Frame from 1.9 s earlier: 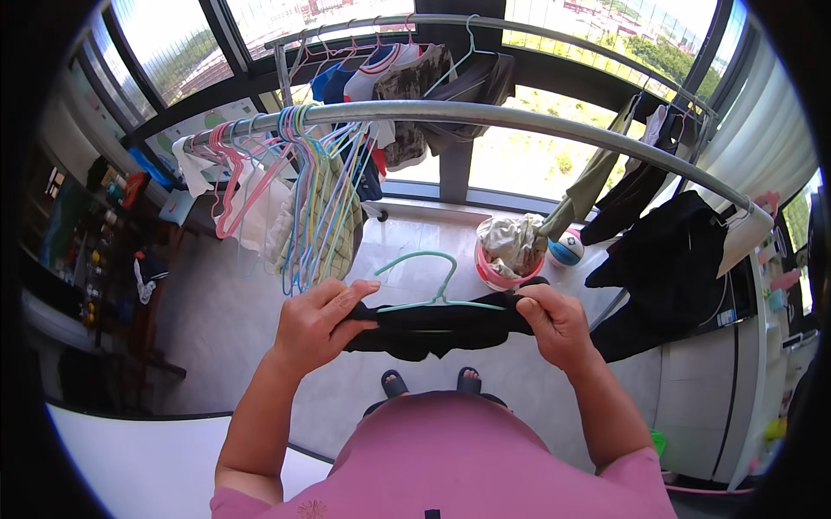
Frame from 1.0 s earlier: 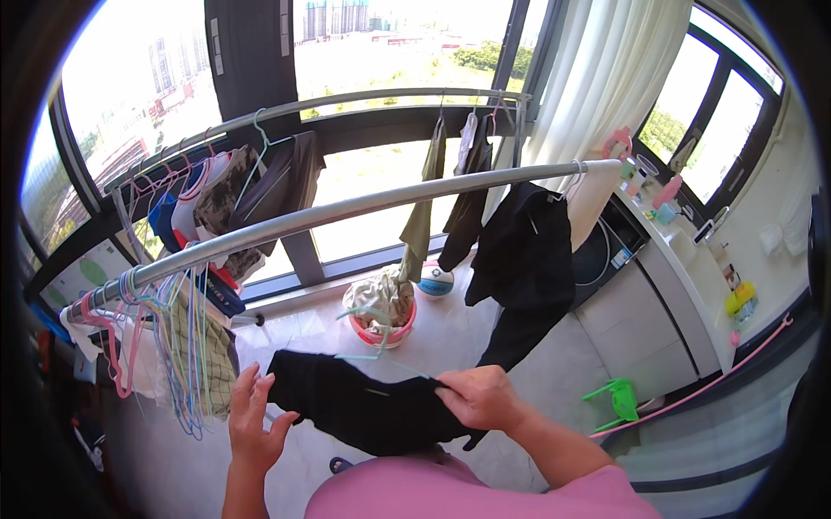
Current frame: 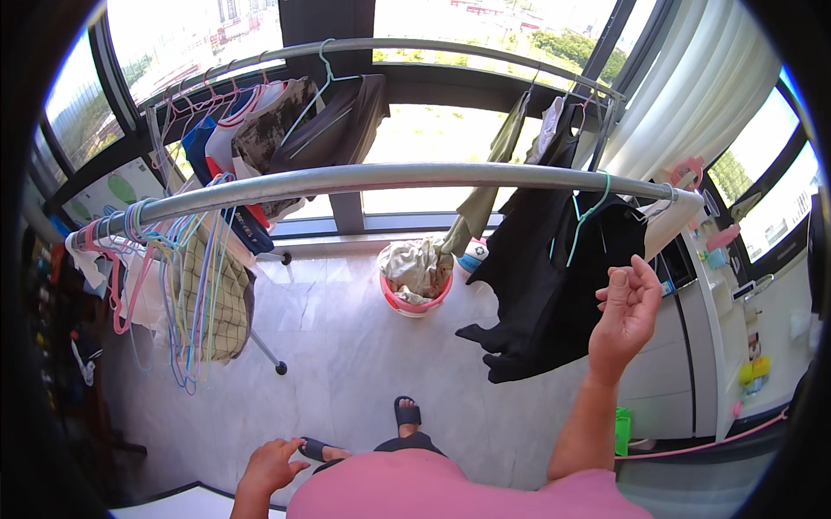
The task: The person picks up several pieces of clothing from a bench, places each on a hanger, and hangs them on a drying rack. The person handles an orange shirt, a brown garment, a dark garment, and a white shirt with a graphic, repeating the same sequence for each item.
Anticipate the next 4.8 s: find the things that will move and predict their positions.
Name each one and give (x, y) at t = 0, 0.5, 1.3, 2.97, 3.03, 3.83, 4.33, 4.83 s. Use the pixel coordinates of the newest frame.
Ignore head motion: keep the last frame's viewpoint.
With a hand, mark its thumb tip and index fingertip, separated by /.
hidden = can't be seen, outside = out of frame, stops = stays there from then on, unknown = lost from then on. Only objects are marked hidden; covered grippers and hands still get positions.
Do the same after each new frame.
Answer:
orange shirt: hidden (69, 331) (69, 331) (48, 318) (44, 315) hidden hidden hidden
left hand: (308, 467)/(300, 445) (237, 490)/(232, 472) (142, 461)/(141, 455) (67, 381)/(70, 384) (67, 378)/(71, 381) unknown
right hand: (618, 274)/(631, 260) (247, 464)/(243, 450) (239, 377)/(244, 372) (60, 317)/(62, 319) (56, 312)/(58, 314) unknown

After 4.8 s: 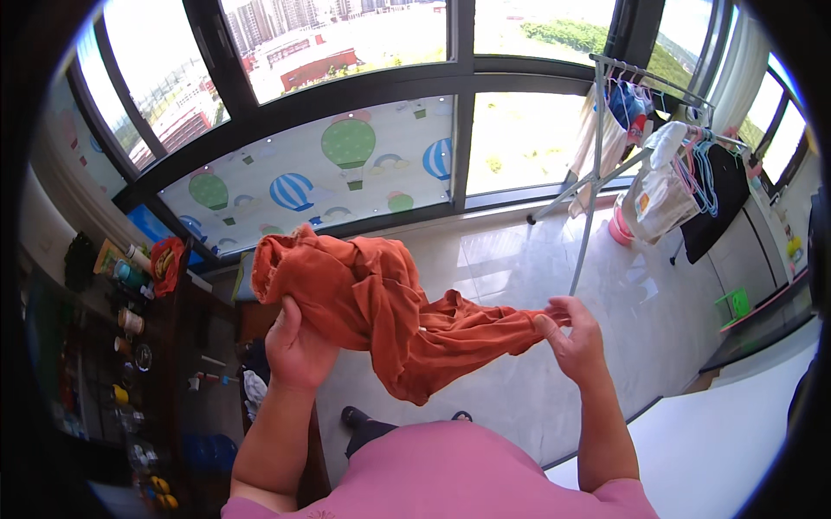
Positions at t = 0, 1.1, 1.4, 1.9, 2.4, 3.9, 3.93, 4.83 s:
orange shirt: (396, 318) (706, 217) (742, 282) (780, 259) (775, 236) (778, 190) (780, 189) (762, 204)
left hand: (289, 299)/(317, 252) (620, 212)/(619, 208) (680, 283)/(684, 268) (758, 265)/(754, 253) (772, 244)/(770, 223) (746, 200)/(742, 204) (747, 202)/(743, 205) (728, 245)/(723, 252)
right hand: (535, 322)/(544, 304) (726, 323)/(716, 306) (742, 328)/(745, 329) (700, 311)/(702, 310) (748, 281)/(753, 278) (747, 225)/(748, 217) (742, 226)/(742, 219) (718, 264)/(716, 261)

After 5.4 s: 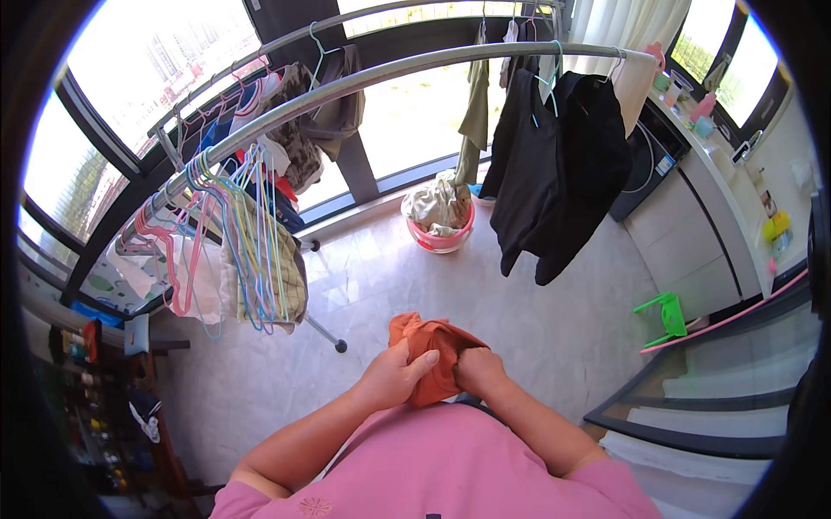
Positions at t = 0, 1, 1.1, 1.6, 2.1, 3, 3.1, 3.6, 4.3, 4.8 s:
orange shirt: (431, 353) (460, 350) (460, 353) (444, 351) (448, 338) (437, 367) (432, 362) (478, 311) (428, 332) (430, 333)
left hand: (436, 357)/(435, 348) (476, 388)/(477, 362) (475, 388)/(477, 361) (382, 313)/(405, 317) (439, 304)/(443, 313) (400, 370)/(376, 365) (386, 351)/(368, 348) (431, 351)/(438, 326) (436, 341)/(446, 301) (364, 334)/(377, 311)
right hand: (451, 365)/(454, 345) (432, 366)/(437, 348) (431, 373)/(432, 353) (495, 371)/(493, 350) (488, 405)/(491, 395) (503, 353)/(505, 353) (503, 359)/(504, 356) (437, 372)/(435, 358) (502, 321)/(511, 303) (529, 304)/(511, 301)

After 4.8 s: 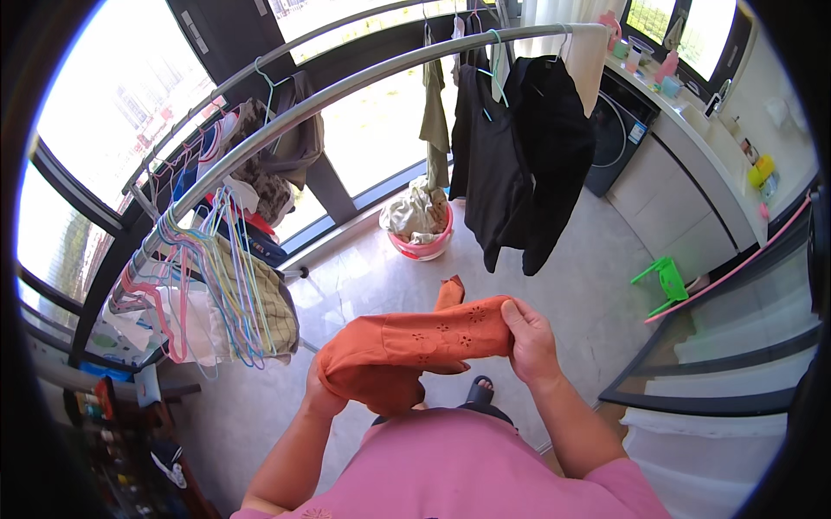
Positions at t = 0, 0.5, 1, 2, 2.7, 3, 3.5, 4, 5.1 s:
orange shirt: (409, 348) (395, 342) (417, 324) (395, 349) (358, 306) (354, 295) (328, 379) (302, 436) (331, 411)
left hand: (346, 357)/(357, 333) (401, 368)/(397, 326) (423, 372)/(423, 332) (348, 359)/(355, 365) (348, 272)/(347, 263) (313, 300)/(304, 294) (302, 415)/(296, 415) (291, 434)/(285, 432) (317, 413)/(315, 411)
right hand: (503, 303)/(485, 303) (484, 310)/(490, 298) (448, 310)/(443, 307) (454, 316)/(451, 309) (379, 301)/(376, 265) (400, 287)/(394, 277) (326, 317)/(325, 311) (232, 250)/(236, 246) (223, 247)/(231, 247)

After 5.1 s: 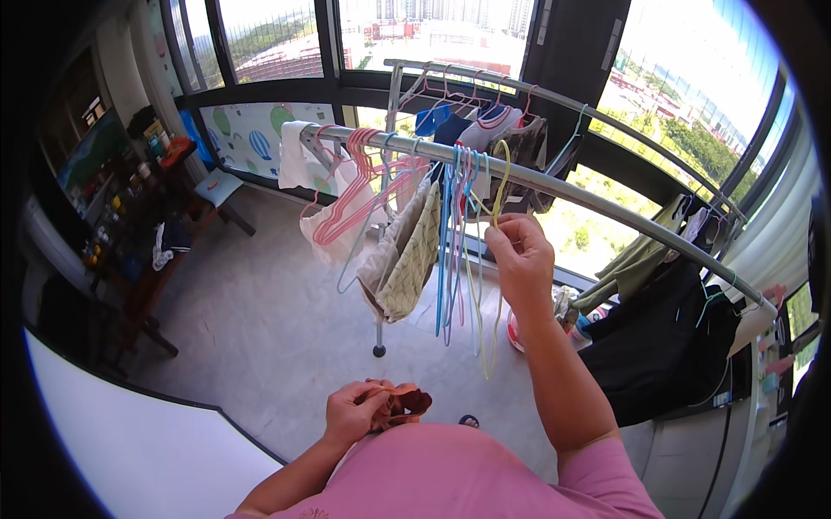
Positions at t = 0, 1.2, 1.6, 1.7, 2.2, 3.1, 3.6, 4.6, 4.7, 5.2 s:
orange shirt: (397, 404) (420, 383) (424, 389) (392, 377) (403, 381) (441, 389) (447, 376) (456, 378) stops
yellow hanger: (491, 253) (500, 377) (433, 395) (407, 400) (422, 386) (523, 398) (487, 367) (458, 353) (469, 354) (491, 361)
left hand: (384, 394)/(383, 390) (391, 341)/(393, 340) (352, 343)/(358, 339) (315, 338)/(318, 334) (336, 351)/(337, 352) (361, 373)/(360, 364) (397, 366)/(400, 361) (374, 356)/(377, 345) (374, 359)/(377, 343) (341, 333)/(344, 319)
right hand: (490, 232)/(493, 237) (607, 373)/(586, 390) (487, 380)/(488, 382) (456, 390)/(471, 392) (469, 391)/(490, 401) (523, 392)/(540, 402) (506, 379)/(520, 365) (534, 385)/(541, 380) (544, 384)/(550, 381) (562, 385)/(569, 386)

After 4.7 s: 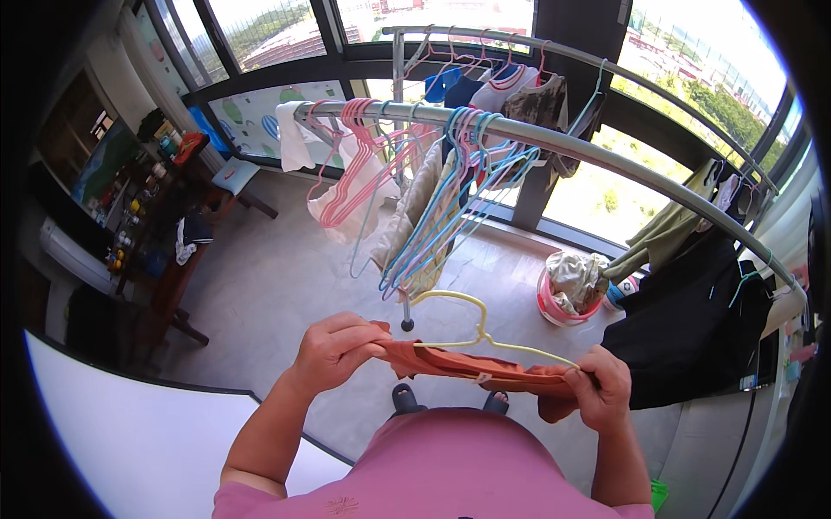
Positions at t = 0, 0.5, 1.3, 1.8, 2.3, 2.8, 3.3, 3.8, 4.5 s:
orange shirt: (467, 371) (466, 370) (473, 377) (491, 349) (490, 343) (479, 375) (477, 379) (487, 360) (477, 368)
yellow hanger: (483, 341) (509, 347) (483, 343) (393, 290) (410, 292) (444, 328) (494, 332) (556, 332) (579, 348)
left hand: (383, 347)/(384, 331) (346, 321)/(348, 307) (394, 343)/(391, 335) (331, 312)/(328, 308) (339, 314)/(336, 308) (361, 332)/(359, 326) (403, 343)/(399, 333) (385, 347)/(369, 286) (360, 322)/(369, 308)
right hand: (565, 373)/(573, 370) (585, 374)/(593, 375) (548, 379)/(551, 362) (600, 368)/(606, 350) (593, 350)/(601, 327) (565, 360)/(569, 353) (559, 364)/(563, 361) (604, 364)/(599, 367) (613, 374)/(608, 376)

